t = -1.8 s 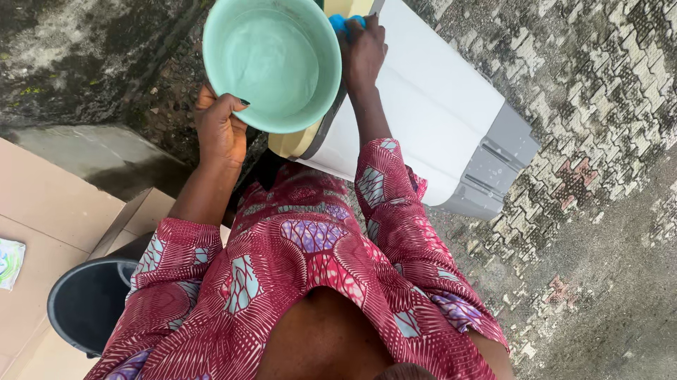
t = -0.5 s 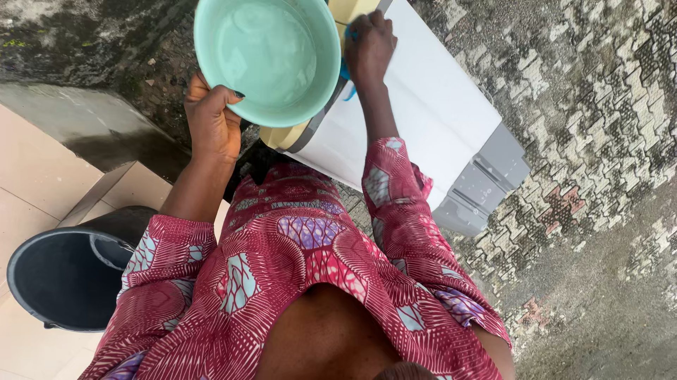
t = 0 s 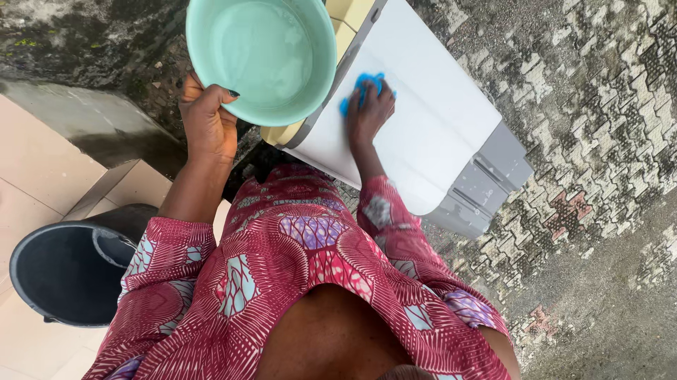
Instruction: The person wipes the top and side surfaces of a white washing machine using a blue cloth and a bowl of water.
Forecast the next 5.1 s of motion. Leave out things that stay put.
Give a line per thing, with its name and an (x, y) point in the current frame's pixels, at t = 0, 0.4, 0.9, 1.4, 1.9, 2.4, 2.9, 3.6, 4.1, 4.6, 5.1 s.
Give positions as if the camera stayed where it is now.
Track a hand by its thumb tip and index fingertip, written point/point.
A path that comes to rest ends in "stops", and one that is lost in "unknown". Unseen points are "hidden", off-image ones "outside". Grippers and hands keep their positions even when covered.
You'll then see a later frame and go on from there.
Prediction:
mint green plastic bowl: (261, 53) (262, 64) (267, 66) (270, 62) (262, 72) (259, 68) (245, 67) (282, 43) (291, 14) (290, 20) (312, 48)
blue cloth: (365, 89) (343, 56) (353, 84) (356, 52) (355, 53) (339, 78) (334, 77) (362, 22) outside (402, 8) (415, 65)
left hand: (226, 92)/(215, 75) (231, 101)/(221, 93) (237, 105)/(227, 94) (238, 103)/(226, 91) (231, 112)/(221, 94) (228, 102)/(215, 94) (217, 107)/(205, 98) (251, 86)/(240, 77) (257, 59)/(246, 48) (258, 64)/(246, 52) (276, 81)/(267, 68)
right hand: (358, 92)/(366, 83) (333, 68)/(341, 56) (314, 90)/(332, 63) (326, 64)/(344, 40) (328, 65)/(337, 44) (283, 102)/(293, 81) (296, 101)/(300, 76) (324, 44)/(336, 10) (337, 13)/outside (395, 3)/(401, 1) (393, 62)/(413, 49)

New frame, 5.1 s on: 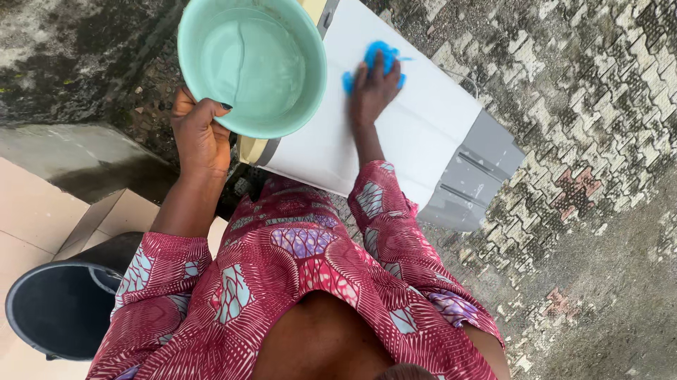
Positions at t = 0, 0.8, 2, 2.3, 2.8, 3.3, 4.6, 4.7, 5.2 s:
mint green plastic bowl: (252, 65) (309, 88) (297, 98) (298, 99) (342, 83) (368, 69) (352, 108) (328, 112) (253, 135)
blue cloth: (378, 62) (361, 117) (362, 105) (361, 89) (379, 87) (403, 55) (387, 96) (386, 98) (317, 126)
left hand: (219, 105)/(207, 93) (278, 120)/(263, 115) (278, 117)/(259, 116) (281, 119)/(261, 116) (323, 110)/(305, 106) (351, 96)/(334, 95) (330, 133)/(311, 132) (304, 141)/(287, 141) (226, 159)/(207, 153)
right hand: (354, 62)/(374, 46) (326, 121)/(341, 103) (336, 107)/(361, 97) (312, 103)/(337, 82) (336, 98)/(355, 74) (355, 72)/(389, 49) (332, 116)/(364, 92) (358, 107)/(380, 90) (262, 131)/(297, 114)

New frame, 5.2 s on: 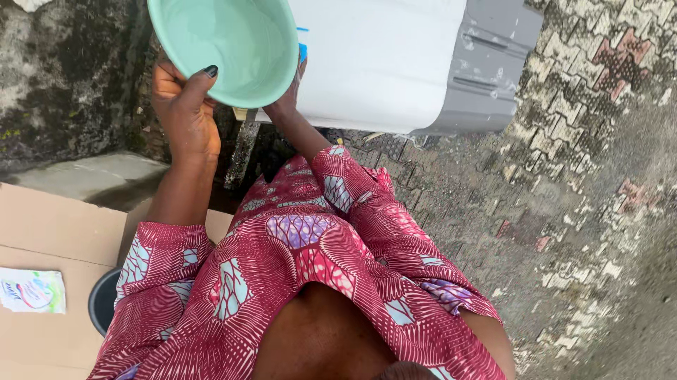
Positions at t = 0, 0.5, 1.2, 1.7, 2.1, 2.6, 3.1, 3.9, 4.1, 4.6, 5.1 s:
mint green plastic bowl: (224, 38) (276, 52) (412, 52) (445, 49) (470, 53) (474, 36) (462, 35) (442, 45) (460, 41) (510, 51) (526, 61)
blue cloth: (303, 51) (344, 67) (413, 88) (441, 97) (446, 96) (443, 95) (449, 60) (436, 88) (457, 84) (470, 89) (496, 87)
left hand: (206, 73)/(185, 72) (251, 82)/(233, 77) (388, 74)/(370, 71) (423, 76)/(407, 72) (447, 73)/(432, 69) (449, 59)/(437, 55) (438, 65)/(424, 61) (419, 62)/(403, 58) (436, 60)/(420, 55) (489, 72)/(476, 69) (510, 82)/(500, 78)
right hand: (249, 75)/(277, 43) (301, 82)/(335, 61) (370, 102)/(399, 79) (417, 105)/(439, 91) (412, 104)/(430, 90) (416, 107)/(434, 87) (419, 79)/(442, 53) (394, 87)/(412, 69) (433, 90)/(451, 77) (440, 102)/(462, 85) (474, 94)/(491, 83)

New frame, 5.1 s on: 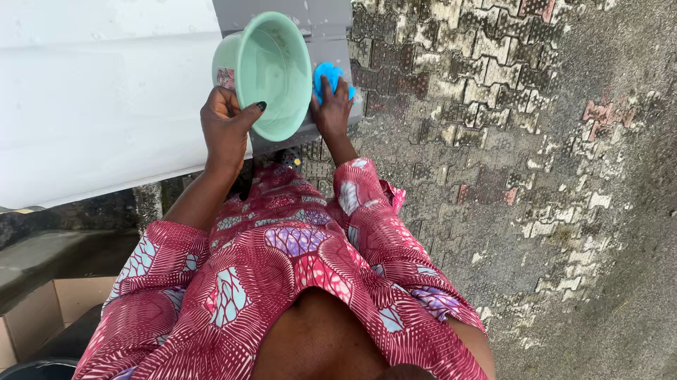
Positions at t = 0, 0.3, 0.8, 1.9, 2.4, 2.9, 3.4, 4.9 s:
mint green plastic bowl: (264, 77) (281, 75) (275, 56) (204, 56) (139, 80) (138, 84) (155, 60) (145, 100)
blue cloth: (331, 80) (337, 71) (324, 44) (292, 51) (285, 42) (249, 52) (273, 45) (268, 94)
left hand: (259, 105)/(239, 107) (277, 104)/(259, 103) (270, 89)/(253, 90) (195, 95)/(174, 101) (135, 119)/(113, 129) (131, 124)/(113, 132) (150, 98)/(131, 104) (129, 130)/(108, 139)
right hand: (310, 96)/(325, 76) (310, 92)/(325, 70) (297, 61)/(307, 34) (260, 80)/(276, 51) (261, 56)/(272, 36) (243, 65)/(242, 43) (263, 49)/(262, 40) (264, 105)/(264, 94)

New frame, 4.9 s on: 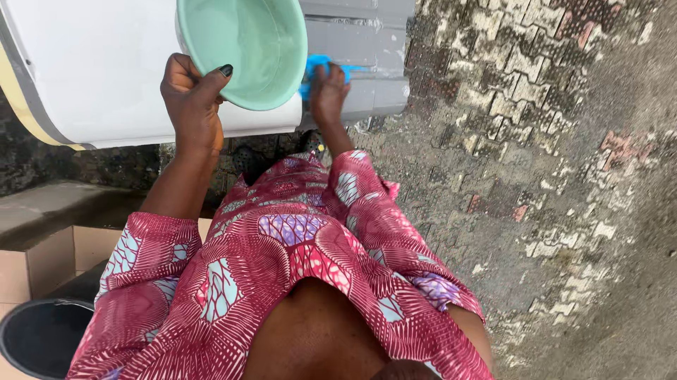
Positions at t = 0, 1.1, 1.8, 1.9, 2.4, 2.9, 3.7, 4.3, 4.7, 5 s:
mint green plastic bowl: (242, 44) (289, 73) (352, 80) (360, 77) (379, 70) (350, 51) (175, 73) (3, 108) outside (7, 136)
blue cloth: (323, 71) (355, 88) (384, 91) (385, 99) (403, 82) (381, 62) (274, 64) (158, 70) (228, 75) (139, 77)
left hand: (222, 71)/(201, 76) (271, 98)/(254, 98) (333, 102)/(319, 100) (343, 99)/(329, 97) (371, 97)/(360, 94) (345, 85)/(328, 85) (177, 103)/(159, 112) (13, 133)/outside (10, 139)/outside (26, 163)/(17, 179)
right hand: (317, 80)/(319, 70) (340, 94)/(349, 82) (359, 97)/(377, 88) (360, 99)/(377, 87) (375, 82)/(391, 68) (359, 74)/(373, 57) (255, 95)/(258, 63) (135, 124)/(129, 96) (213, 110)/(217, 74) (124, 138)/(103, 116)

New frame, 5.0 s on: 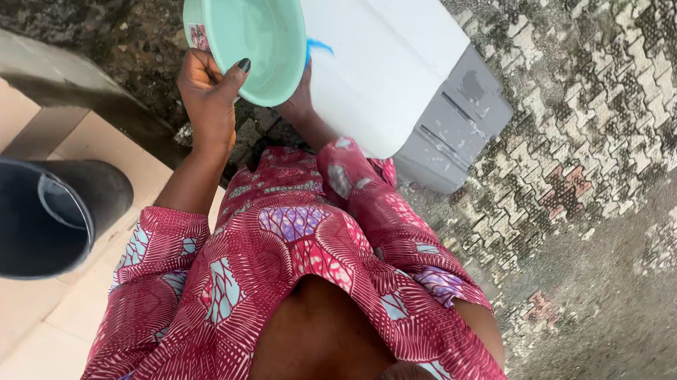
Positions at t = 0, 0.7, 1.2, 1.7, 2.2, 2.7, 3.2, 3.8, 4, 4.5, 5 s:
mint green plastic bowl: (248, 41) (284, 68) (192, 38) outside outside outside outside outside outside outside (197, 5)
blue cloth: (311, 50) (357, 99) (275, 5) outside (271, 28) (321, 7) outside outside (393, 31) (377, 29) (314, 35)
left hand: (240, 68)/(221, 73) (276, 93)/(259, 98) (184, 68)/(167, 72) (128, 23)/(107, 21) (135, 12)/(114, 6) (259, 23)/(244, 5) (321, 2)/outside outside outside (284, 17)/(263, 9) (228, 58)/(206, 53)
right hand: (258, 82)/(261, 56) (335, 123)/(347, 97) (228, 48)/(242, 6) outside (245, 45)/(248, 21) (280, 32)/(293, 3) (312, 14)/outside outside (367, 33)/(396, 24) (341, 38)/(375, 18) (309, 23)/(317, 21)

